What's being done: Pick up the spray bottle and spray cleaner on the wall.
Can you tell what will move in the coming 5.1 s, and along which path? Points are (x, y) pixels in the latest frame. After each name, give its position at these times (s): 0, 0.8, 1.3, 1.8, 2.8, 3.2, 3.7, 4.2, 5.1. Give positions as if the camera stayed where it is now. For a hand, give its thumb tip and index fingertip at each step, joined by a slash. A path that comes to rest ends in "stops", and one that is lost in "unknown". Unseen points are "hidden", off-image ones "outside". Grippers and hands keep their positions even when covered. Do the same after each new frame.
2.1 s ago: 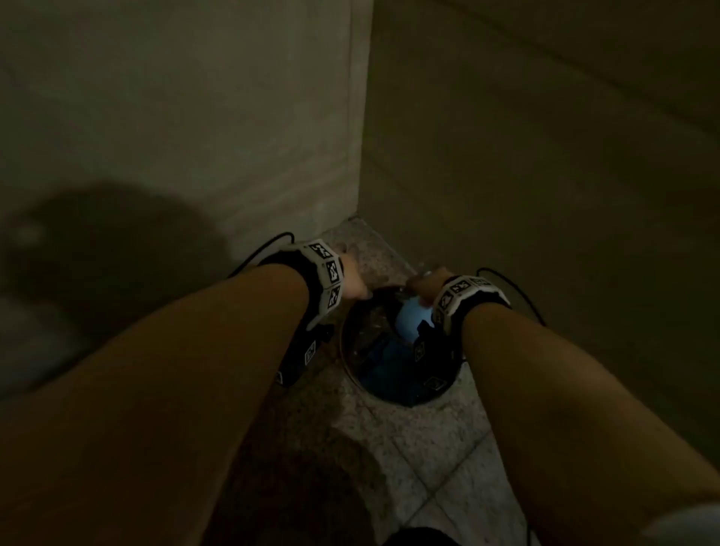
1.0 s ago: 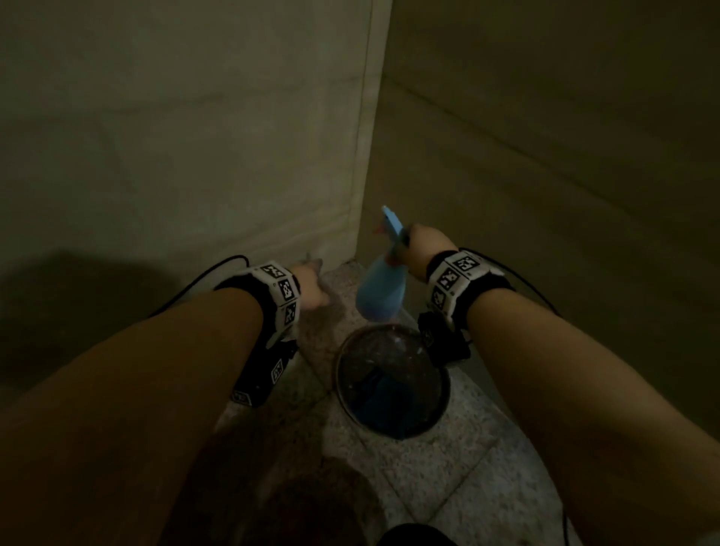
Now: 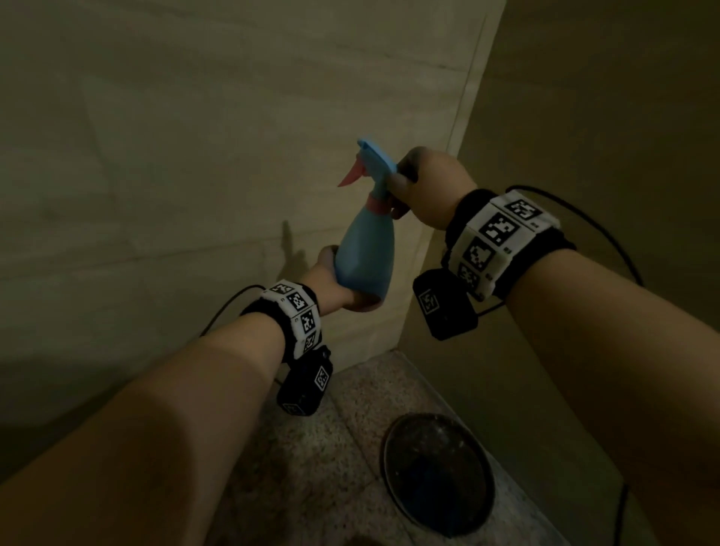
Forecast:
blue spray bottle with pink trigger: (368, 240) outside hidden hidden hidden hidden hidden hidden hidden
left hand: (363, 290)/(340, 252) outside unknown
right hand: (386, 173)/(390, 179) outside unknown

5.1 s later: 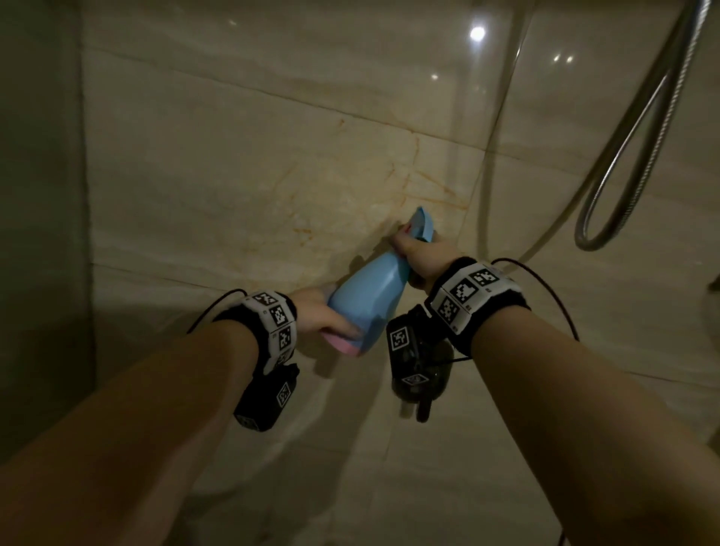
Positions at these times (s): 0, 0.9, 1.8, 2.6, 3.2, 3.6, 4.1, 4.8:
blue spray bottle with pink trigger: (375, 287) (340, 212) (258, 312) (273, 371) (319, 365) (317, 360) (320, 382) (393, 469)
left hand: (368, 340)/(357, 303) (335, 265)/(326, 235) (247, 368)/(246, 335) (267, 425)/(255, 406) (305, 420)/(302, 389) (310, 413)/(300, 374) (310, 439)/(301, 387) (351, 489)/(331, 433)
right hand: (389, 240)/(398, 242) (343, 155)/(357, 172) (261, 261)/(275, 274) (282, 324)/(291, 334) (325, 312)/(337, 323) (320, 293)/(343, 314) (343, 328)/(343, 337) (413, 416)/(416, 408)

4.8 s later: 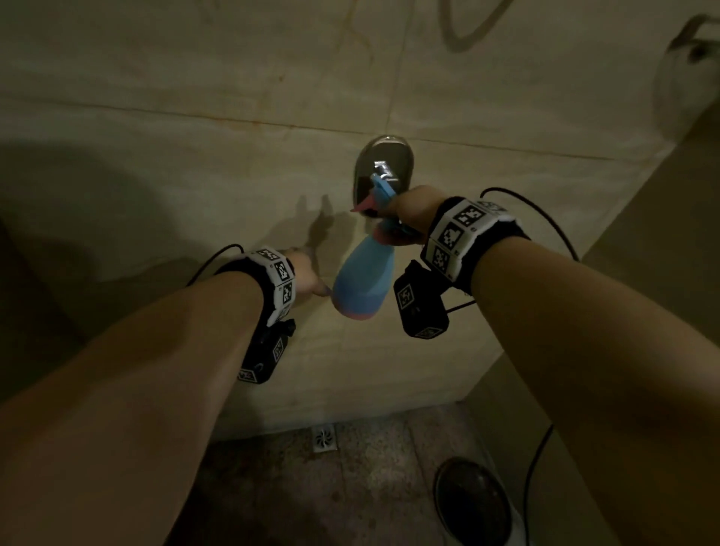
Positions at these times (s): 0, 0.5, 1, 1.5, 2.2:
blue spray bottle with pink trigger: (367, 265) (436, 322) (436, 403) (422, 440) (399, 464)
left hand: (331, 290)/(303, 253) (400, 329)/(379, 291) (402, 399)/(390, 364) (388, 428)/(383, 399) (378, 449)/(377, 420)
right hand: (380, 213)/(382, 210) (449, 285)/(451, 292) (443, 377)/(445, 383) (429, 419)/(433, 429) (404, 450)/(406, 453)

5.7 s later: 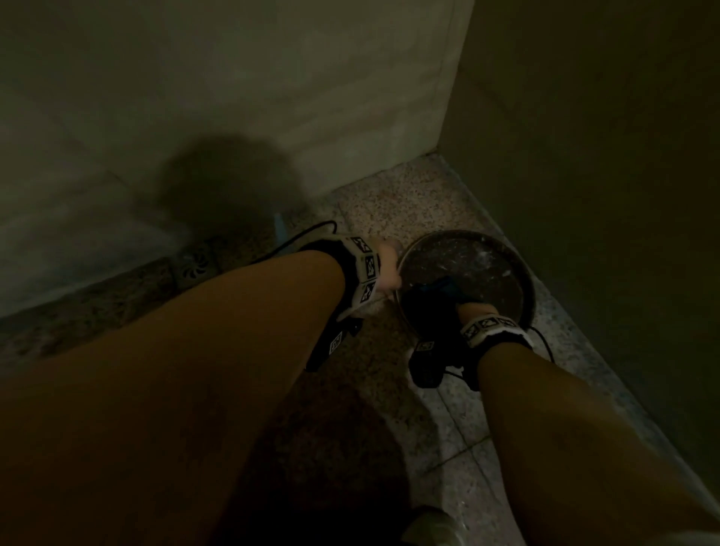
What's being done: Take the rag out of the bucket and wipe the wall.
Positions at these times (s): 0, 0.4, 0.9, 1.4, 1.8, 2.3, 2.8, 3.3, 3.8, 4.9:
dark teal rag: (433, 302) (465, 269) (469, 76) hidden hidden hidden hidden hidden hidden hidden
left hand: (396, 274)/(388, 244) (394, 245)/(388, 208) (382, 69)/(385, 25) unknown
right hand: (458, 329)/(465, 324) (468, 253)/(476, 256) (502, 25)/(509, 75) unknown

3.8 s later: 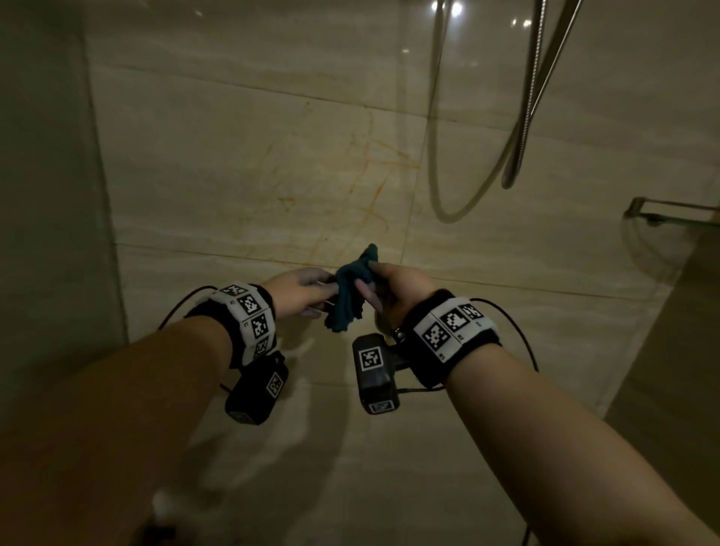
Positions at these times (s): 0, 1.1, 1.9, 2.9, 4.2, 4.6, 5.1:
dark teal rag: (351, 288) (304, 158) (305, 113) (322, 98) (357, 147) (367, 156) (381, 156)
left hand: (335, 287)/(338, 283) (282, 154)/(282, 149) (273, 131)/(275, 84) (335, 123)/(334, 75) (369, 170)/(377, 133) (379, 180)/(386, 146) (393, 181)/(403, 144)
right hand: (366, 264)/(361, 268) (330, 130)/(327, 109) (322, 115)/(322, 77) (379, 112)/(384, 65) (421, 151)/(425, 116) (417, 172)/(432, 134) (410, 200)/(434, 159)

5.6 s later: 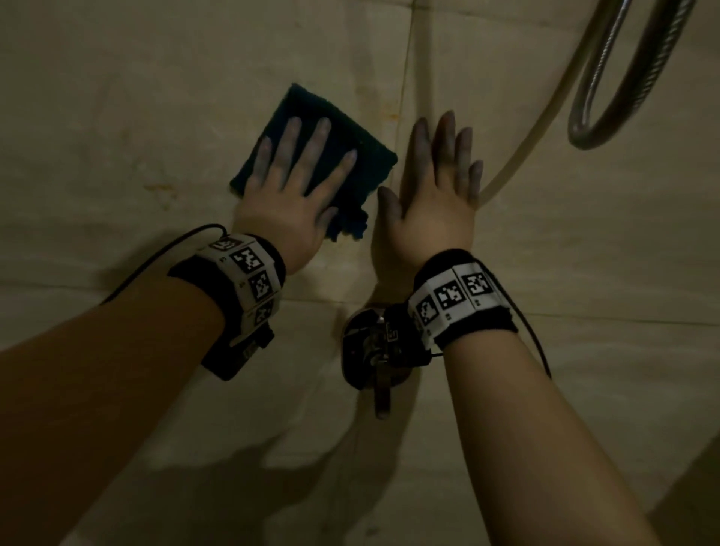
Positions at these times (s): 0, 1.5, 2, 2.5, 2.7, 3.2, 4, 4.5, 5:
dark teal rag: (317, 160) (321, 157) (350, 103) (324, 187) (342, 145) (320, 210) (380, 167) (337, 223) (300, 191)
left hand: (334, 207)/(348, 150) (342, 197)/(357, 128) (374, 149)/(401, 79) (343, 217)/(372, 169) (361, 179)/(394, 121) (336, 249)/(362, 199) (396, 204)/(435, 156) (333, 244)/(384, 215) (303, 223)/(341, 178)
right hand: (386, 183)/(425, 118) (387, 221)/(429, 160) (387, 220)/(428, 159) (390, 230)/(431, 163) (399, 238)/(442, 162) (404, 205)/(448, 154) (439, 226)/(470, 150) (410, 220)/(439, 157) (384, 217)/(413, 162)

